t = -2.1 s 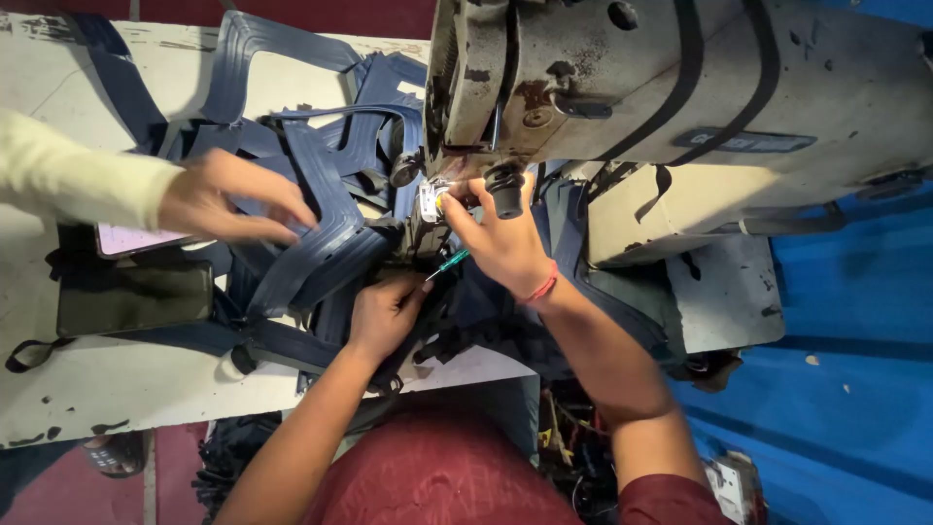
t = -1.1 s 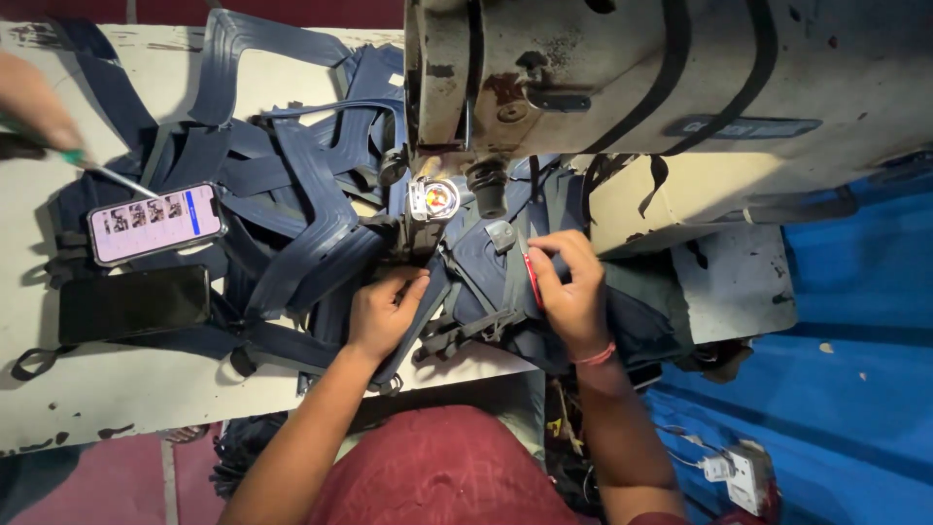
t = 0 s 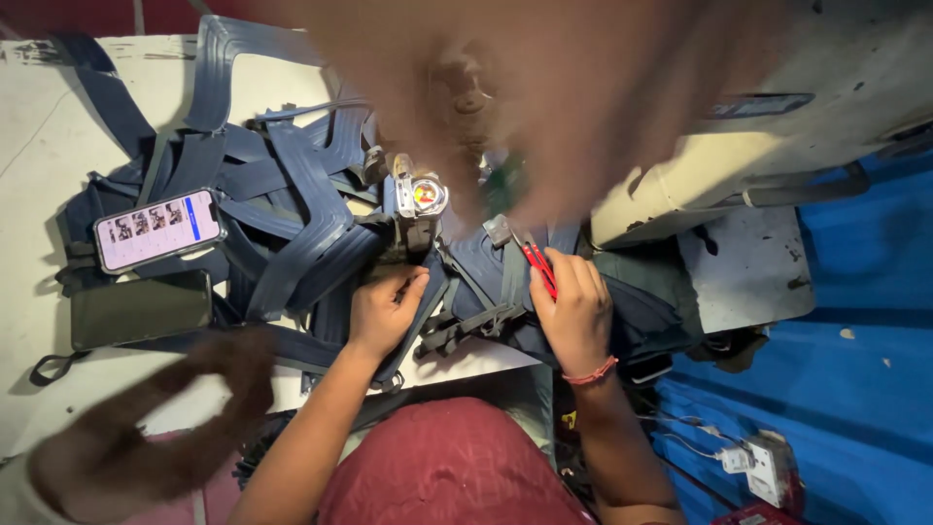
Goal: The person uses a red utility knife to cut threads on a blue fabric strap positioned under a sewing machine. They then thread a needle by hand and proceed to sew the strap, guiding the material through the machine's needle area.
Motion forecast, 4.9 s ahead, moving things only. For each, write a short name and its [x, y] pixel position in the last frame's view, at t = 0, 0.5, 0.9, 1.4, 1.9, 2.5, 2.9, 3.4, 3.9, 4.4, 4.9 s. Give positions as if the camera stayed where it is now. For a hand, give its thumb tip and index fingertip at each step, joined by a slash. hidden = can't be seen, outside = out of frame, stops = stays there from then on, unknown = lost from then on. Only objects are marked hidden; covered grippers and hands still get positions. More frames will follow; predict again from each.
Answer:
red thread snips: [536, 264] [560, 259] [551, 258] [544, 264] [537, 270] [533, 272] [531, 271] [532, 271] [534, 276] stops
left hand: [424, 280]/[421, 271] [391, 323]/[414, 303] [418, 280]/[440, 270] [417, 236]/[439, 209] [418, 208]/[437, 195] [429, 216]/[443, 208] [411, 208]/[431, 200] [421, 221]/[440, 204] [420, 217]/[436, 200] [425, 213]/[442, 199] [416, 213]/[439, 198]
right hand: [536, 273]/[547, 253] [574, 261]/[574, 251] [550, 273]/[561, 252] [541, 284]/[549, 261] [534, 289]/[545, 268] [531, 290]/[541, 270] [530, 290]/[539, 271] [531, 291]/[541, 271] [530, 292]/[545, 272] [527, 294]/[541, 274] [522, 301]/[540, 279]

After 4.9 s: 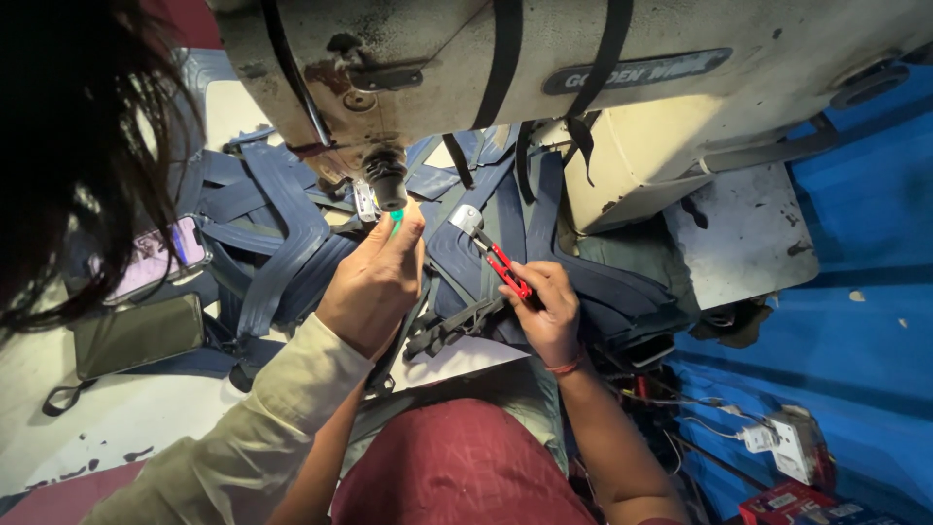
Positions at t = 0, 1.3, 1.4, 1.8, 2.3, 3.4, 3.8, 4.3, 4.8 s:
left hand: [376, 209]/[395, 191] [374, 213]/[387, 202] [375, 213]/[390, 202] [382, 220]/[388, 206] [386, 223]/[391, 207] [384, 218]/[395, 207] [383, 216]/[387, 201] [383, 218]/[400, 199] [387, 216]/[401, 209]

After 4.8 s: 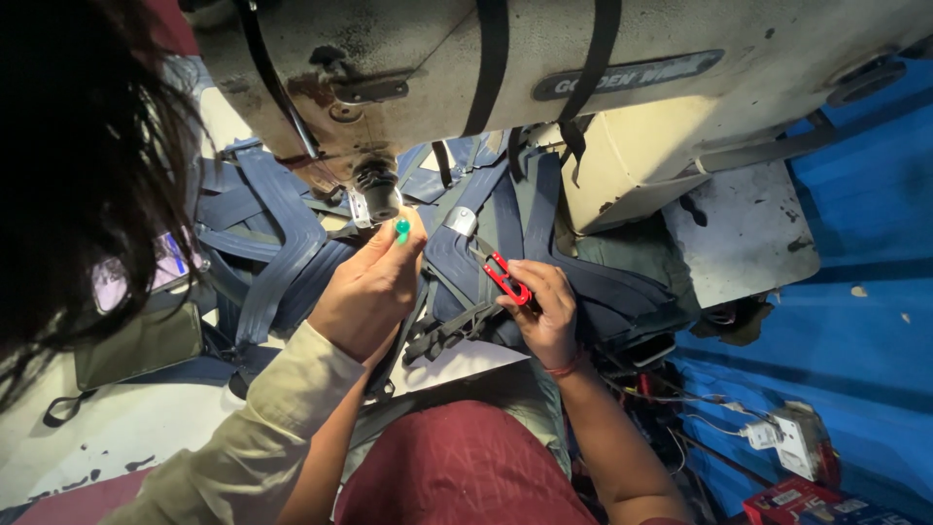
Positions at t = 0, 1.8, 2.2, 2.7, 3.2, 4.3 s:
red thread snips: [501, 276] [502, 275] [525, 279] [486, 269] [445, 226] [402, 224]
left hand: [380, 217]/[393, 210] [404, 288]/[396, 284] stops
right hand: [496, 298]/[513, 266] [495, 292]/[511, 264] [522, 291]/[532, 264] [498, 283]/[497, 249] [444, 227]/[450, 210] [393, 223]/[396, 208]

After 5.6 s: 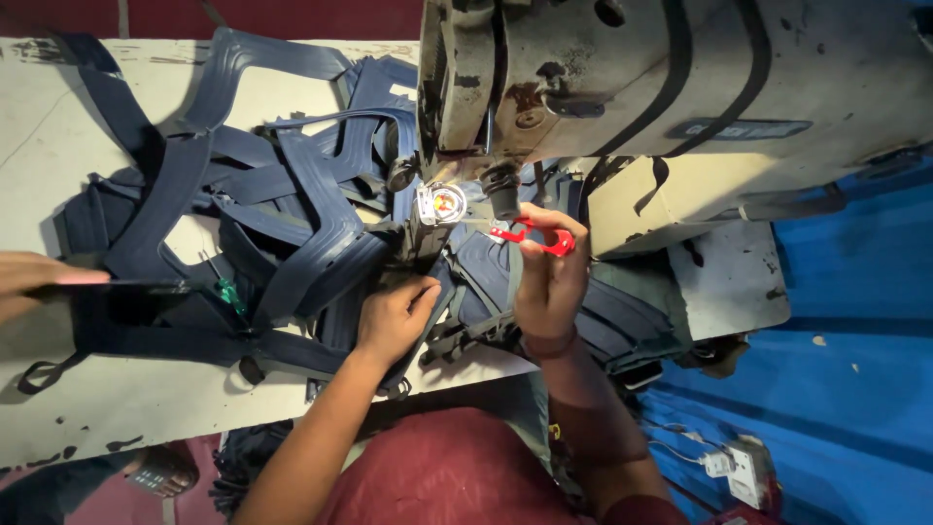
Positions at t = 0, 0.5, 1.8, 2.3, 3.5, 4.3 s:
red thread snips: [522, 235] [503, 232] [533, 248] [491, 236] hidden [555, 190]
right hand: [530, 240]/[539, 219] [501, 235]/[516, 211] [537, 264]/[556, 244] [461, 224]/[463, 230] [459, 192]/[463, 188] [605, 162]/[545, 164]

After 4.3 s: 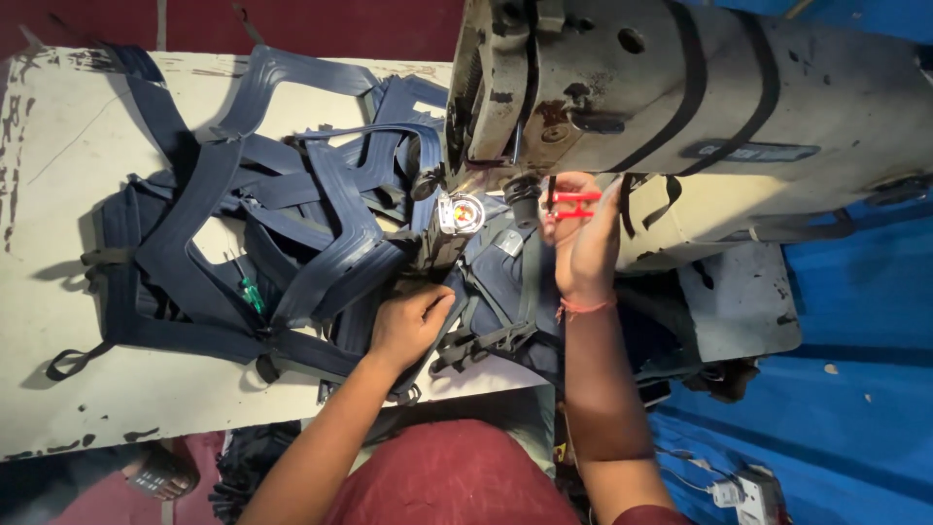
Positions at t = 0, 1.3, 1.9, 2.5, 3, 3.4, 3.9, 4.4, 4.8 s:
red thread snips: [570, 206] [571, 228] [552, 187] [598, 263] [553, 269] [500, 273] hidden hidden hidden
left hand: [450, 299]/[448, 291] [451, 298]/[448, 291] [451, 300]/[448, 290] [452, 299]/[448, 292] [433, 291]/[433, 285] [415, 284]/[418, 281] [420, 284]/[421, 279] [428, 288]/[428, 281] [429, 287]/[429, 281]
right hand: [621, 181]/[562, 180] [578, 202]/[557, 211] [527, 185]/[521, 195] [584, 254]/[557, 257] [562, 263]/[548, 255] [502, 299]/[504, 282] [461, 262]/[469, 221] [470, 256]/[456, 224] [470, 256]/[459, 227]

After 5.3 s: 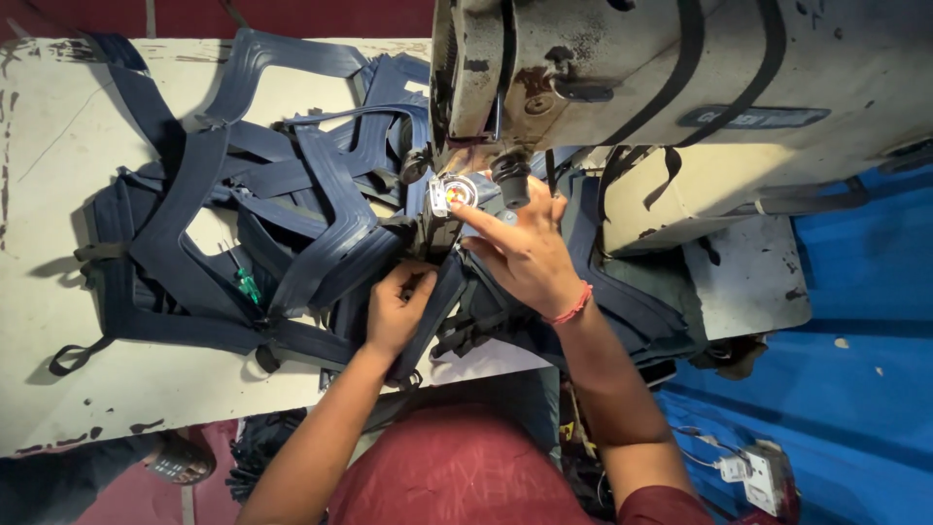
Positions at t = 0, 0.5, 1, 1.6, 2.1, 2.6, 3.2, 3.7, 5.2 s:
small metal bobbin: hidden hidden hidden [411, 296] [422, 274] [444, 284] [471, 282] [471, 279] [453, 196]
left hand: [432, 276]/[432, 270] [433, 276]/[433, 269] [434, 278]/[434, 270] [435, 281]/[434, 273] [374, 260]/[414, 241] [438, 302]/[436, 244] [386, 277]/[408, 288] [191, 280]/[240, 268] [441, 246]/[442, 223]
right hand: [468, 244]/[459, 208] [465, 233]/[457, 215] [467, 238]/[453, 214] [474, 247]/[471, 214] [450, 299]/[452, 273] [450, 301]/[451, 278] [474, 298]/[473, 272] [472, 297]/[470, 270] [466, 292]/[461, 296]

